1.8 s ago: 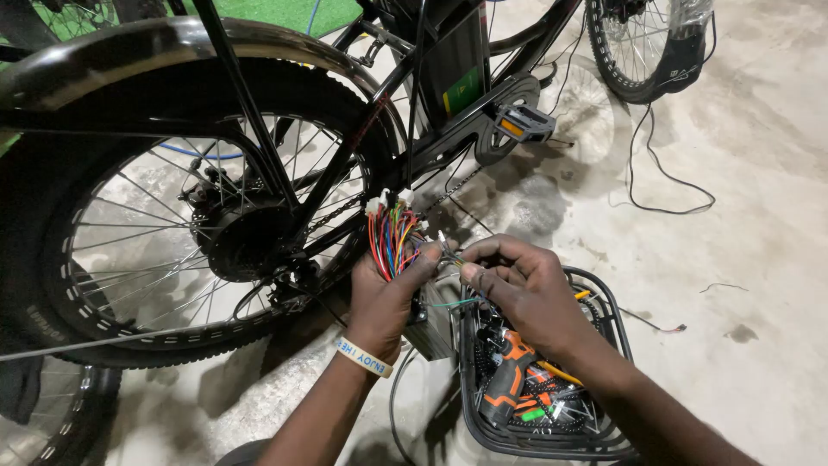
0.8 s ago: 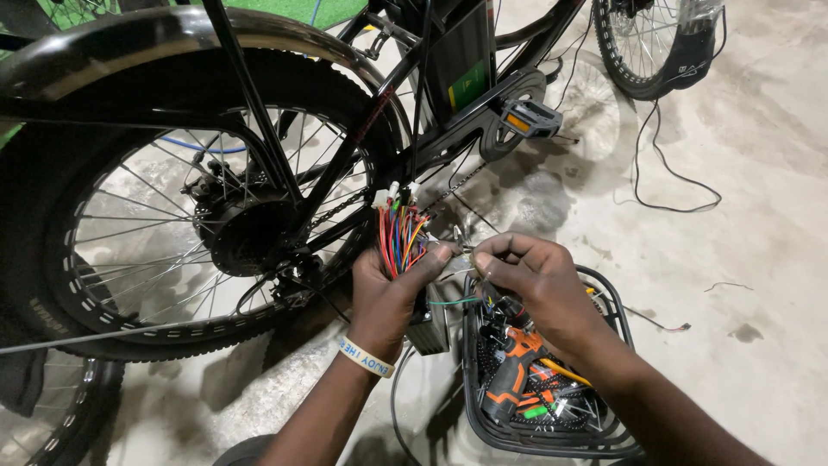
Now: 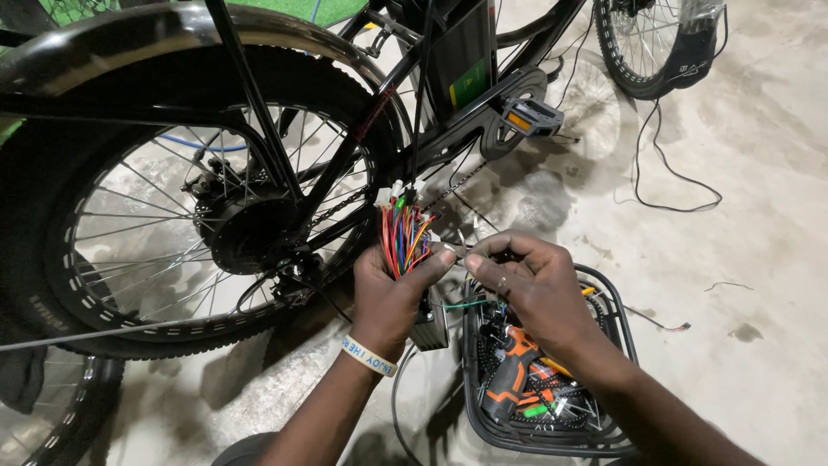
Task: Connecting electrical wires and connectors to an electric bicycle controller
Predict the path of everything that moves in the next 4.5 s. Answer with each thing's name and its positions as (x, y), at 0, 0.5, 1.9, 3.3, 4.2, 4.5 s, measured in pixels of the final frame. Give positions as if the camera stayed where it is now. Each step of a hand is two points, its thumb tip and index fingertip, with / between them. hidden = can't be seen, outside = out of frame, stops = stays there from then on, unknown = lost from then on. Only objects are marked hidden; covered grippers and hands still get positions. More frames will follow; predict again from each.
e-bike controller with multicolored wires and connectors: (418, 265) (418, 265) (438, 273) (468, 268) (499, 304) (489, 310)
left hand: (455, 259)/(439, 252) (459, 259)/(443, 252) (432, 239)/(442, 277) (448, 292)/(455, 259) (481, 304)/(476, 273) (472, 287)/(470, 245)
right hand: (478, 271)/(475, 264) (472, 267)/(469, 255) (500, 225)/(483, 219) (501, 246)/(491, 242) (483, 263)/(476, 264) (472, 277)/(468, 276)

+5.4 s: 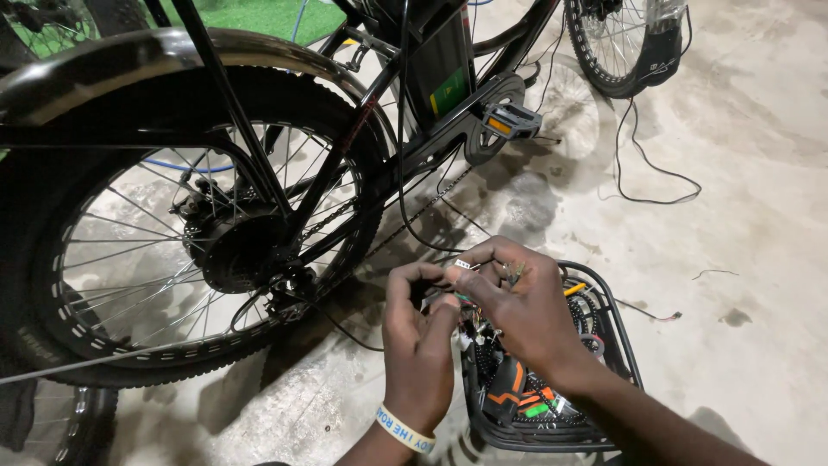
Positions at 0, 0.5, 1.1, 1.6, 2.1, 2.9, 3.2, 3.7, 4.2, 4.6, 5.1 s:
e-bike controller with multicolored wires and connectors: (463, 313) (447, 329) (460, 322) (455, 312) (459, 338) (431, 324) (429, 325) (435, 328) (440, 321) (441, 318) (437, 324)
left hand: (449, 309)/(442, 273) (432, 310)/(425, 267) (444, 304)/(460, 277) (429, 274)/(445, 281) (452, 302)/(459, 277) (402, 278)/(412, 293) (392, 276)/(412, 286) (431, 262)/(437, 286) (433, 268)/(442, 293) (426, 260)/(427, 266) (420, 267)/(423, 275)
right hand: (457, 277)/(457, 270) (434, 295)/(433, 300) (441, 287)/(439, 288) (478, 242)/(433, 227) (456, 264)/(425, 247) (452, 299)/(433, 281) (452, 286)/(432, 277) (454, 294)/(452, 279) (461, 275)/(462, 266) (464, 254)/(459, 257) (451, 297)/(449, 276)

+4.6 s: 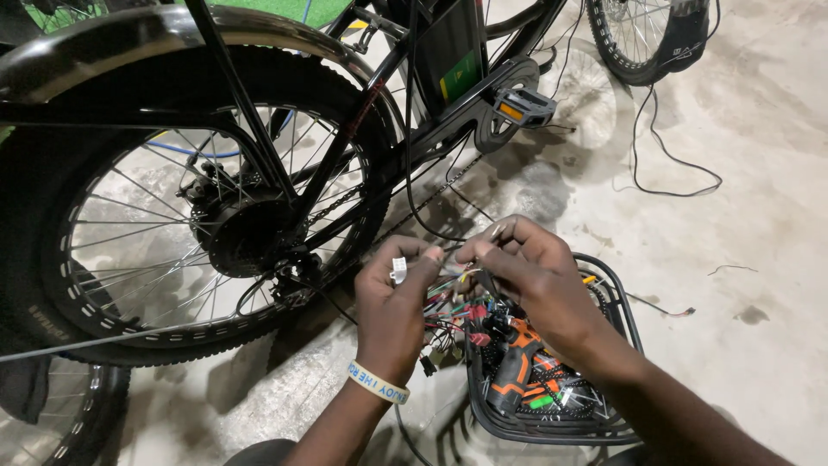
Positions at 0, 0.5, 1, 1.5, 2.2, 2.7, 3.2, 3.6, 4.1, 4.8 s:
e-bike controller with multicolored wires and connectors: (452, 311) (447, 317) (451, 329) (458, 326) (468, 323) (468, 321) (468, 325) (467, 334) (468, 348) (470, 334)
left hand: (436, 252)/(437, 257) (430, 258)/(433, 266) (430, 257)/(434, 263) (431, 264)/(442, 251) (471, 282)/(454, 260) (454, 278)/(461, 256) (456, 281)/(459, 265) (459, 288)/(466, 272) (465, 294)/(474, 289) (453, 276)/(461, 269)
right hand: (476, 245)/(470, 249) (462, 289)/(460, 268) (467, 263)/(457, 261) (486, 262)/(478, 257) (504, 261)/(495, 260) (499, 272)/(495, 262) (496, 272)/(500, 267) (493, 283)/(499, 281) (493, 297)/(493, 278) (478, 273)/(467, 267)

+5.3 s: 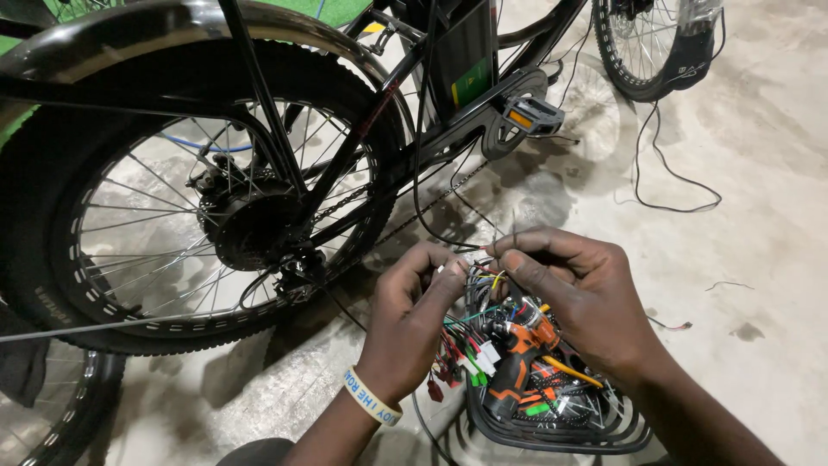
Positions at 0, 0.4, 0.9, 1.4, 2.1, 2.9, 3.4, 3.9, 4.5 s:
e-bike controller with multicolored wires and connectors: (468, 337) (471, 336) (468, 342) (471, 351) (475, 350) (476, 358) (470, 359) (483, 369) (475, 359)
left hand: (456, 275)/(466, 276) (464, 274)/(470, 279) (459, 273)/(471, 282) (474, 310)/(476, 285) (476, 316)/(480, 281) (470, 294)/(487, 298) (469, 293)/(482, 302) (478, 302)/(491, 302) (466, 289)/(481, 302)
right hand: (511, 264)/(492, 251) (508, 274)/(496, 245) (497, 293)/(497, 286) (503, 291)/(495, 278) (502, 296)/(500, 284) (502, 300)/(504, 294) (500, 304)/(497, 294) (524, 320)/(504, 307) (500, 314)/(494, 298)

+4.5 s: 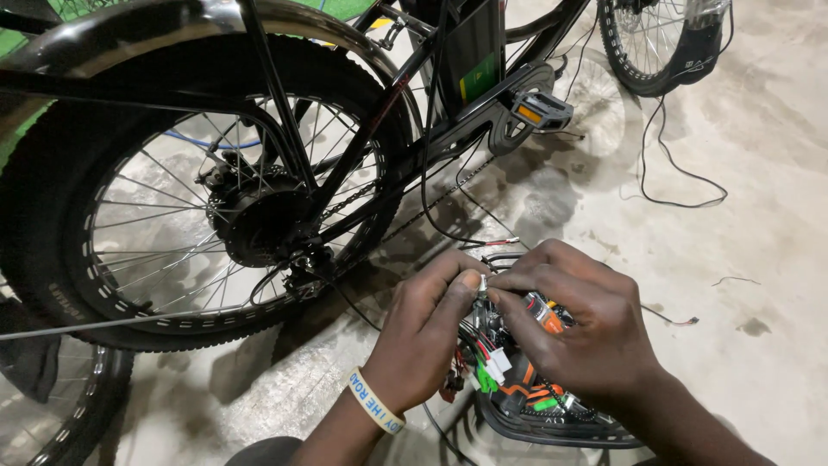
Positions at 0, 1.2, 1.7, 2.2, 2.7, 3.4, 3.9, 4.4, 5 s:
e-bike controller with multicolored wires and connectors: (479, 347) (488, 354) (487, 335) (479, 338) (488, 317) (485, 331) (478, 346) (481, 347) (487, 347)
left hand: (471, 277)/(485, 291) (476, 295)/(488, 304) (461, 271)/(486, 282) (464, 291)/(486, 277) (467, 280)/(479, 255) (470, 284)/(482, 263) (477, 296)/(486, 270) (482, 299)/(486, 278) (481, 301)/(488, 281)
right hand: (504, 302)/(498, 286) (511, 318)/(499, 309) (510, 289)/(510, 280) (514, 276)/(515, 251) (534, 282)/(522, 262) (555, 288)/(517, 277) (543, 284)/(517, 274) (530, 288)/(516, 276) (524, 298)/(521, 292)

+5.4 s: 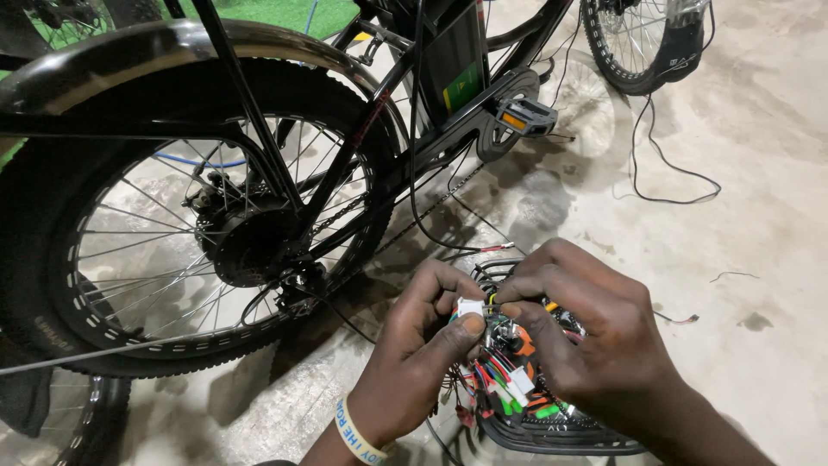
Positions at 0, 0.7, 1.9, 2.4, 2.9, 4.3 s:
e-bike controller with multicolored wires and connectors: (485, 365) (476, 371) (485, 368) (479, 390) (474, 374) (485, 371)
left hand: (476, 327)/(480, 303) (469, 319)/(470, 301) (472, 323)/(478, 303) (476, 329)/(479, 309) (473, 326)/(478, 307) (460, 356)/(489, 320)
right hand: (527, 316)/(509, 310) (508, 314)/(500, 305) (515, 323)/(511, 313) (511, 336)/(506, 327) (510, 327)/(513, 323) (509, 336)/(505, 342)

